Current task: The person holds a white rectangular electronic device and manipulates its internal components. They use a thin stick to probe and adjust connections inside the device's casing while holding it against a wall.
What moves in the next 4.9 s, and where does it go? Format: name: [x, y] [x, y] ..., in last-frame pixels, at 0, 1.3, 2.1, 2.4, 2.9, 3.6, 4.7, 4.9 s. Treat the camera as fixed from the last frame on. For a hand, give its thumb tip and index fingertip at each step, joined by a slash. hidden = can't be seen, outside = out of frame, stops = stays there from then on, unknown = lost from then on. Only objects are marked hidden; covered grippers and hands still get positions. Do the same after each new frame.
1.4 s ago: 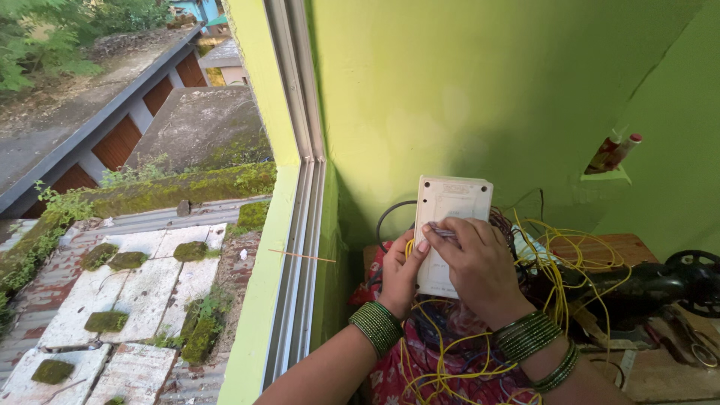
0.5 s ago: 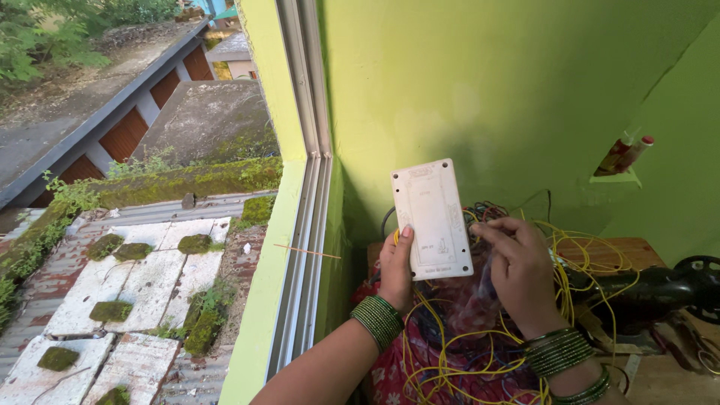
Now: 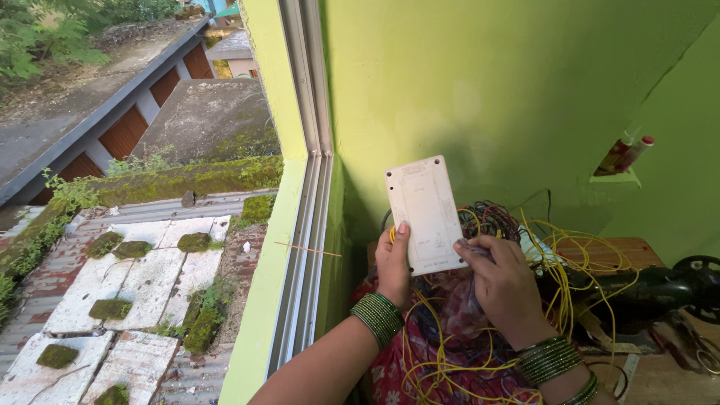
white rectangular electrical box: [426, 216] [441, 223] [463, 241] [461, 242] [460, 240] [469, 230] [466, 241] [464, 246]
maroon checked cloth: [466, 295] [460, 305] [481, 313] [479, 314] [479, 308] [496, 280] [486, 293] [475, 305]
left hand: [402, 226]/[412, 225] [424, 234]/[419, 223] [454, 257]/[443, 230] [452, 256]/[441, 230] [445, 249]/[440, 232] [451, 252]/[434, 224] [447, 275]/[440, 228] [445, 277]/[442, 231]
right hand: [478, 265]/[457, 244] [466, 259]/[450, 229] [476, 229]/[467, 194] [474, 221]/[461, 186] [482, 218]/[465, 188] [515, 216]/[512, 193] [503, 233]/[489, 215] [487, 247]/[472, 225]

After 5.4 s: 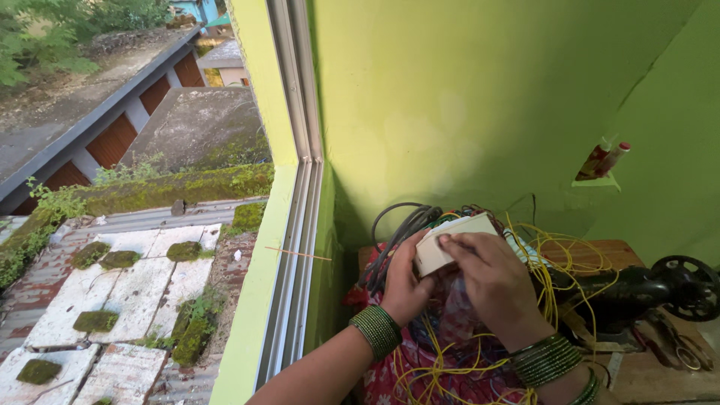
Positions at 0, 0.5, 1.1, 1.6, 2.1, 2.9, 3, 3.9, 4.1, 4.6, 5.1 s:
white rectangular electrical box: [452, 242] [455, 242] [451, 241] [451, 252] [458, 262] [464, 262] [466, 262] [454, 265] [457, 263] [464, 256] [448, 237]
maroon checked cloth: [459, 306] [479, 296] [469, 294] [479, 312] [486, 320] [491, 312] [491, 312] [465, 316] [474, 312] [496, 300] [486, 282]
left hand: [428, 278]/[425, 230] [428, 276]/[423, 229] [447, 274]/[428, 228] [448, 278]/[432, 231] [455, 293]/[431, 227] [456, 285]/[436, 238] [455, 287]/[437, 237] [450, 283]/[441, 238] [455, 284]/[439, 236] [454, 279]/[433, 233] [427, 245]/[413, 225]
right hand: [461, 259]/[443, 237] [508, 234]/[494, 213] [475, 260]/[486, 217] [468, 257]/[476, 226] [467, 281]/[474, 234] [512, 264]/[499, 243] [518, 258]/[505, 242] [464, 266]/[447, 246] [475, 257]/[463, 240] [518, 243]/[512, 233] [509, 218]/[494, 208]

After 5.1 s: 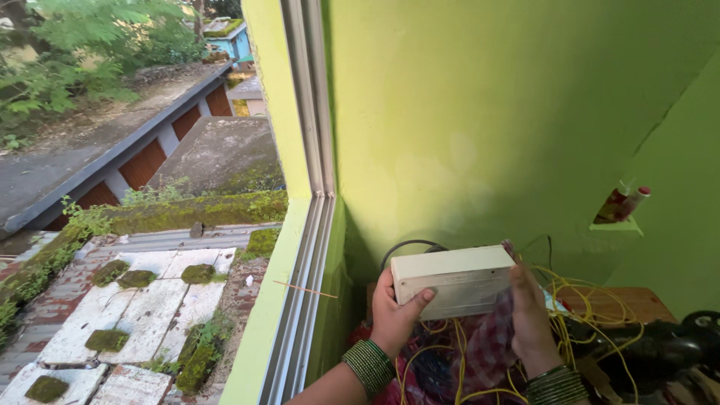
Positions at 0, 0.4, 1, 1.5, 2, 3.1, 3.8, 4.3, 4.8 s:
white rectangular electrical box: [454, 281] [447, 274] [458, 294] [442, 305] [447, 330] [445, 348] [419, 314] [408, 323] [409, 314]
maroon checked cloth: [494, 332] [491, 334] [506, 320] [484, 332] [493, 324] [473, 304] [438, 300] [440, 324] [437, 287]
left hand: [431, 290]/[418, 266] [424, 282]/[411, 259] [435, 308]/[427, 281] [452, 311]/[426, 268] [447, 303]/[432, 293] [440, 321]/[414, 309] [418, 283]/[395, 272] [398, 282]/[387, 276] [397, 297]/[385, 284]
right hand: [519, 265]/[503, 253] [485, 265]/[497, 236] [471, 272]/[481, 233] [446, 286]/[453, 244] [458, 261]/[456, 254] [446, 294]/[446, 283] [425, 296]/[421, 271] [350, 259]/[344, 252] [315, 301]/[332, 294]

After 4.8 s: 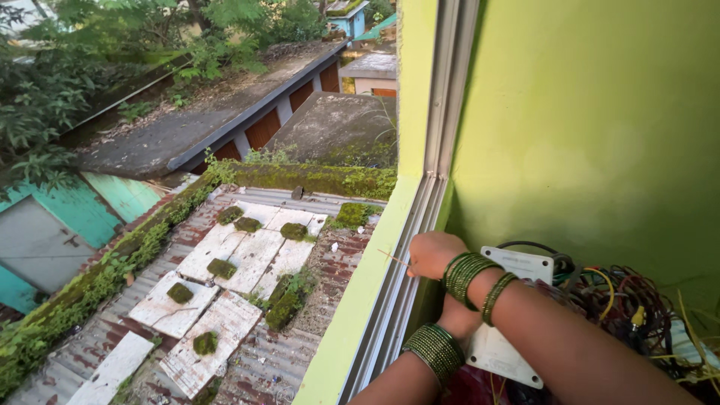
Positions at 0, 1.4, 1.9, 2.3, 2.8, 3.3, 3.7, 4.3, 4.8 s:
white rectangular electrical box: [510, 315] [525, 334] [521, 332] [522, 331] [523, 331] [521, 329] [521, 329] [523, 322] [523, 319]
maroon checked cloth: [551, 295] [567, 387] [556, 352] [558, 357] [559, 387] [560, 365] [560, 356] [569, 339] [572, 339]
thin wooden stick: [399, 261] [553, 308] [568, 280] [572, 287] [547, 293] [544, 286] [554, 282] [643, 266] [664, 291]
left hand: [499, 293]/[486, 276] [535, 311]/[499, 281] [534, 311]/[497, 280] [534, 308]/[500, 282] [533, 309]/[500, 280] [535, 308]/[499, 279] [536, 309]/[497, 279] [529, 298]/[503, 276] [521, 293]/[503, 273]
right hand: [412, 275]/[430, 273] [535, 293]/[534, 279] [544, 279]/[542, 272] [545, 285]/[545, 275] [532, 285]/[530, 273] [527, 280]/[528, 271] [533, 278]/[531, 273] [610, 270]/[606, 258] [630, 289]/[625, 280]

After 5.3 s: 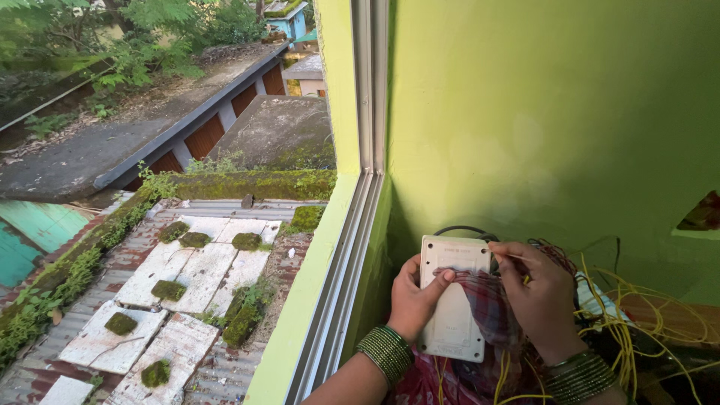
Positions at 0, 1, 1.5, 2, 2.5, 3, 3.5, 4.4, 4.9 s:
thin wooden stick: [512, 258] [497, 254] [534, 235] [499, 265] [501, 272] [501, 254] [528, 248] [497, 256] [498, 254]
right hand: [502, 259]/[498, 246] [496, 255]/[492, 247] [518, 246]/[515, 238] [493, 263]/[492, 252] [493, 267]/[490, 256] [496, 258]/[495, 250] [509, 254]/[506, 246] [482, 254]/[489, 250] [483, 253]/[490, 247]

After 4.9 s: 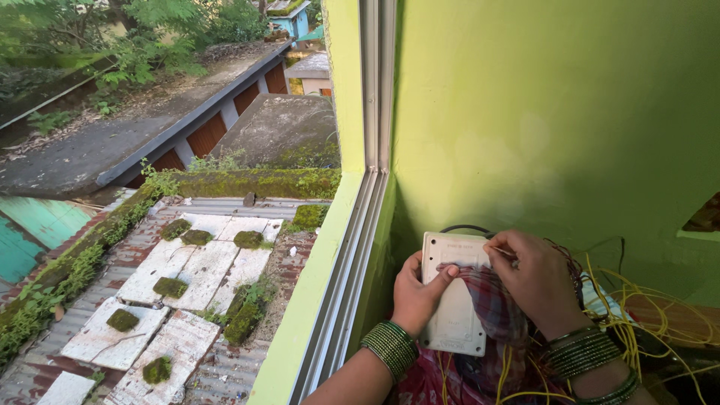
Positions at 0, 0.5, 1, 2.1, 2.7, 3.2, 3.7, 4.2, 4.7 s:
thin wooden stick: [505, 252] [505, 254] [506, 251] [530, 239] [512, 264] [542, 242] [541, 247] [505, 293] [545, 257]
right hand: [489, 251]/[496, 246] [485, 255]/[502, 256] [494, 250]/[493, 242] [512, 242]/[515, 238] [498, 256]/[498, 249] [527, 245]/[528, 242] [521, 255]/[520, 248] [497, 299]/[496, 291] [529, 259]/[527, 250]

